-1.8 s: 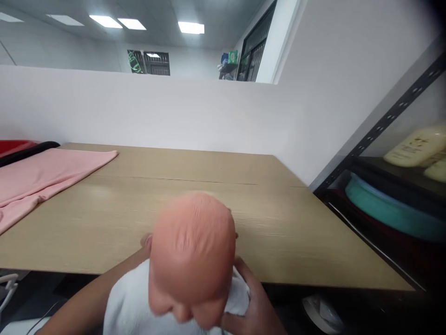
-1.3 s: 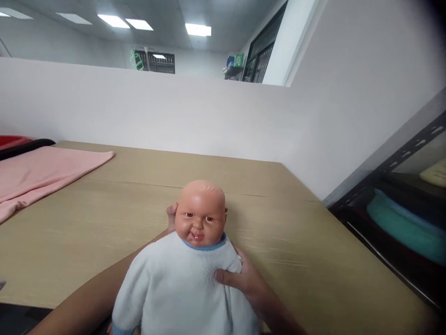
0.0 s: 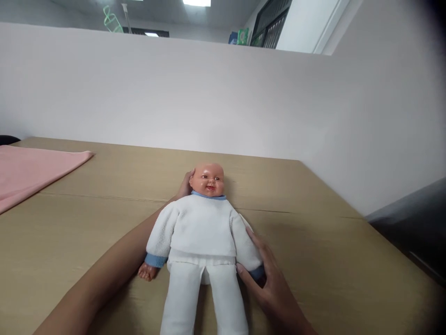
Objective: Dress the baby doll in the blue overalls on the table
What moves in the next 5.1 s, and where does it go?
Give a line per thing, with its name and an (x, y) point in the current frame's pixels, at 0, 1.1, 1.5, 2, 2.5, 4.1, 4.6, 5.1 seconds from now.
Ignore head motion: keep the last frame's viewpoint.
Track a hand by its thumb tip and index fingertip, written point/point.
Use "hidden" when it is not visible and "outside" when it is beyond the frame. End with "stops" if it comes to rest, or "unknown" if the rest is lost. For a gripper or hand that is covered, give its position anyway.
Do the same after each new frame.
baby doll in white outfit: (203, 249) (202, 245) (202, 245) (201, 246) (202, 246) (198, 259) stops

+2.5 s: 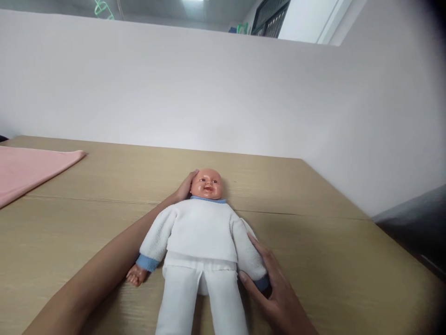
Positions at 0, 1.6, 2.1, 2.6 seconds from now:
baby doll in white outfit: (202, 253) (197, 271) stops

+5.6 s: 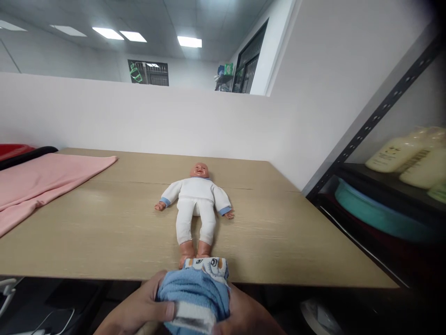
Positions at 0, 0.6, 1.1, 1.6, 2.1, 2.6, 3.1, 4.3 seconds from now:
blue overalls: (195, 293) (197, 271) (192, 263) (194, 259) (198, 241) (201, 232) (205, 233) (215, 242)
left hand: (169, 314)/(189, 290) (186, 258)/(182, 251) (175, 256)/(176, 251) (178, 249)/(179, 237) (181, 232)/(184, 221) (183, 223)/(181, 219) (191, 204)/(191, 199) (209, 223)/(213, 223)

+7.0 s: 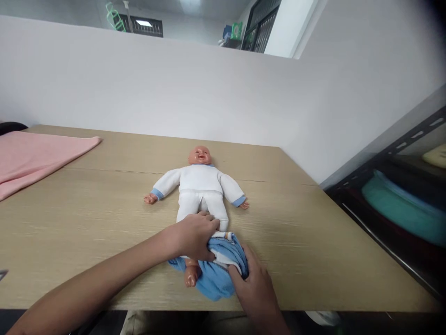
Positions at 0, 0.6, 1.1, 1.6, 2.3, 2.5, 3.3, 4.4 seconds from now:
blue overalls: (216, 262) (213, 258) (217, 247) (217, 243) (207, 231) (204, 223) (203, 216) (203, 213)
left hand: (211, 259)/(214, 238) (214, 252)/(225, 227) (216, 245)/(222, 233) (223, 259)/(221, 231) (182, 217)/(182, 218) (183, 204)/(179, 207) (185, 197)/(182, 201) (185, 188)/(184, 191)
right hand: (230, 261)/(233, 242) (226, 256)/(238, 235) (235, 252)/(236, 238) (240, 244)/(236, 229) (226, 209)/(224, 206) (219, 203)/(219, 202) (222, 195)/(219, 197) (222, 191)/(223, 195)

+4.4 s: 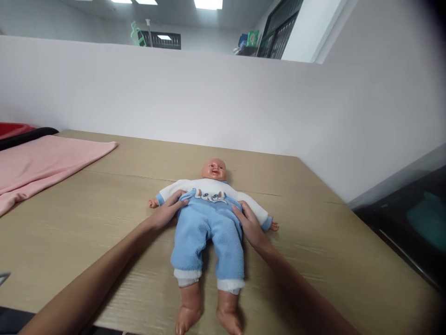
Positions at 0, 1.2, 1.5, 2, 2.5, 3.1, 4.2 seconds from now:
left hand: (191, 199)/(190, 202) (188, 194)/(193, 193) (191, 200)/(193, 202) (192, 197)/(194, 200) (190, 193)/(191, 199) (187, 197)/(188, 201) (176, 180)/(178, 186)
right hand: (231, 205)/(231, 209) (240, 203)/(235, 198) (243, 205)/(240, 202) (244, 202)/(242, 204) (242, 198)/(246, 194) (180, 196)/(175, 194) (189, 188)/(195, 195)

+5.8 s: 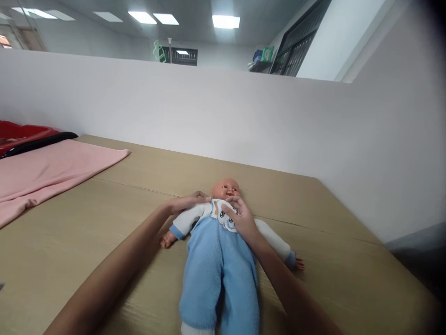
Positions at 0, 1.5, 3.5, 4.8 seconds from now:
blue overalls: (222, 259) (221, 266) (218, 274) (221, 265)
left hand: (213, 201)/(209, 203) (264, 233)/(263, 231) (237, 214)/(243, 212) (197, 225)/(192, 229)
right hand: (220, 203)/(226, 202) (254, 231)/(263, 214) (252, 230)/(252, 219) (249, 236)/(248, 230)

